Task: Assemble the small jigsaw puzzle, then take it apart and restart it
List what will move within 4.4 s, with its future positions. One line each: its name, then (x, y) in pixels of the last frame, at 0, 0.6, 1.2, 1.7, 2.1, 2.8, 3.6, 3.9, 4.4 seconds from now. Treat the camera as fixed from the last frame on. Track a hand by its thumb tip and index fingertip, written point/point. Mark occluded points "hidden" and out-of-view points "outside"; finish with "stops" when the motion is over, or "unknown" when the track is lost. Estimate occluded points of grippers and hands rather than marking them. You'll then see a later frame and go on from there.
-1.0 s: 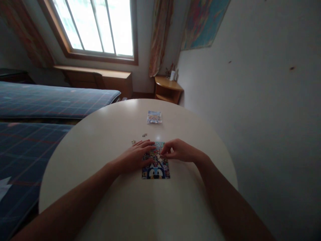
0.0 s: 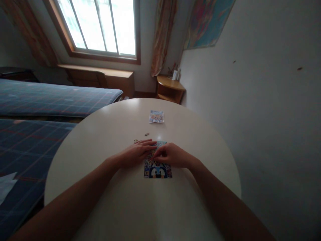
tiny jigsaw piece: (136, 141) (136, 141) (137, 141) (139, 140) (155, 145) (164, 148) (160, 150) stops
left hand: (150, 152)/(158, 150) (152, 153)/(159, 150) (138, 143)/(138, 141) (139, 143)/(139, 141) (155, 147)/(152, 144) (152, 154)/(156, 148) (152, 154)/(156, 150) stops
right hand: (156, 160)/(152, 161) (155, 160)/(153, 160) (153, 160)/(152, 160) (158, 150)/(158, 151) (158, 149)/(157, 148) (166, 150)/(164, 151) (161, 152)/(160, 153) (163, 153)/(160, 154) (164, 155)/(160, 155)

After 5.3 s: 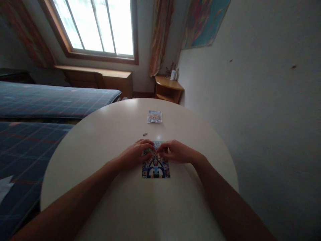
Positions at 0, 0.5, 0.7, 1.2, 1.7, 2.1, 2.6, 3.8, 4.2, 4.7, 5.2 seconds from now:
tiny jigsaw piece: (156, 152) (156, 152) (157, 151) (156, 152) (156, 152) (157, 152) (157, 152) (161, 147) (162, 152) (161, 154) (160, 154)
right hand: (162, 155)/(157, 156) (159, 156)/(157, 155) (160, 155)/(157, 154) (160, 155)/(157, 154) (160, 156)/(158, 153) (159, 156)/(157, 151) (159, 156)/(157, 149) (161, 148)/(160, 145) (163, 155)/(163, 152) (161, 156)/(163, 155) (161, 157)/(163, 155)

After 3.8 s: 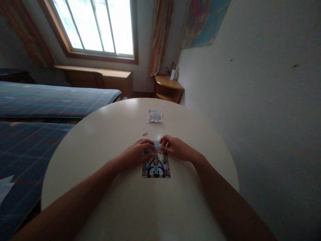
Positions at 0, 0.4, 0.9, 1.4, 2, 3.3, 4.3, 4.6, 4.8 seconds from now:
tiny jigsaw piece: (161, 147) (162, 151) (161, 153) (160, 154) (159, 151) (165, 150) (160, 155) stops
left hand: (151, 154)/(156, 151) (152, 154)/(156, 151) (151, 154)/(155, 150) (151, 154)/(155, 151) (151, 155)/(155, 151) (151, 154)/(155, 151) (154, 160)/(160, 152) stops
right hand: (162, 148)/(160, 145) (163, 155)/(163, 152) (161, 156)/(163, 154) (161, 157)/(163, 155) (161, 153)/(160, 154) (166, 153)/(165, 153) (163, 159)/(161, 157) stops

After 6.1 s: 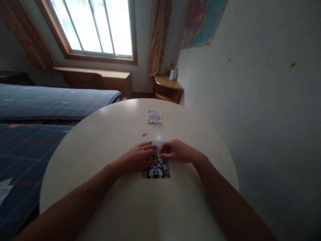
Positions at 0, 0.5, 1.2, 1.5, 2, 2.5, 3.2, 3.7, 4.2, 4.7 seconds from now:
tiny jigsaw piece: (160, 154) (161, 155) (172, 143) (171, 143) hidden hidden hidden hidden hidden hidden
tiny jigsaw piece: (144, 135) (143, 136) (142, 137) (140, 141) (153, 143) (154, 142) (158, 150) (158, 153) hidden hidden
left hand: (153, 161)/(158, 155) (146, 142)/(148, 137) (141, 139)/(141, 138) (138, 141)/(139, 142) (152, 142)/(151, 144) (156, 145)/(153, 145) (153, 157)/(157, 148) (152, 159)/(158, 153) (152, 160)/(158, 157) (153, 161)/(161, 157)
right hand: (162, 157)/(161, 157) (162, 158)/(161, 156) (174, 143)/(173, 143) (173, 143)/(172, 142) (157, 148)/(157, 143) (158, 146)/(154, 143) (163, 155)/(159, 153) (163, 157)/(159, 156) (165, 154)/(162, 155) (168, 150)/(166, 151)

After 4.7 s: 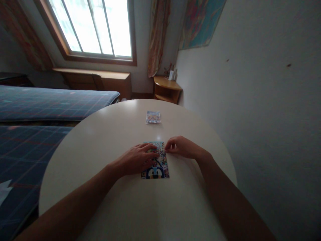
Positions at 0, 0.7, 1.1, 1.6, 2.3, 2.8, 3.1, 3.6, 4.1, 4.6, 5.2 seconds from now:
tiny jigsaw piece: hidden (171, 145) (169, 146) (158, 151) (158, 153) hidden hidden hidden hidden hidden hidden
left hand: (153, 161)/(161, 158) (156, 167)/(161, 154) (156, 164)/(159, 151) stops
right hand: (168, 151)/(166, 151) (172, 146)/(172, 144) (170, 146)/(169, 145) (161, 155)/(159, 155) (163, 153)/(159, 155) (158, 151)/(155, 144) (159, 153)/(155, 142) (159, 152)/(155, 141) (159, 152)/(155, 142) (158, 153)/(154, 143) (162, 153)/(158, 143)

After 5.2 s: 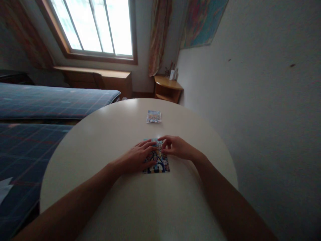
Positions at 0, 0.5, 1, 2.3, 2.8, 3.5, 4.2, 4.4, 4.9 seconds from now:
left hand: (156, 163)/(159, 150) (156, 163)/(159, 151) (156, 163)/(159, 151) (157, 160)/(163, 149) (158, 160)/(161, 146) (158, 159)/(158, 149) (149, 145)/(149, 137) stops
right hand: (162, 152)/(158, 142) (160, 152)/(158, 137) (158, 152)/(160, 134) (164, 142)/(163, 135) (164, 143)/(163, 135) (164, 144)/(163, 136) (167, 144)/(164, 139) (166, 145)/(164, 139) (166, 146)/(164, 139)

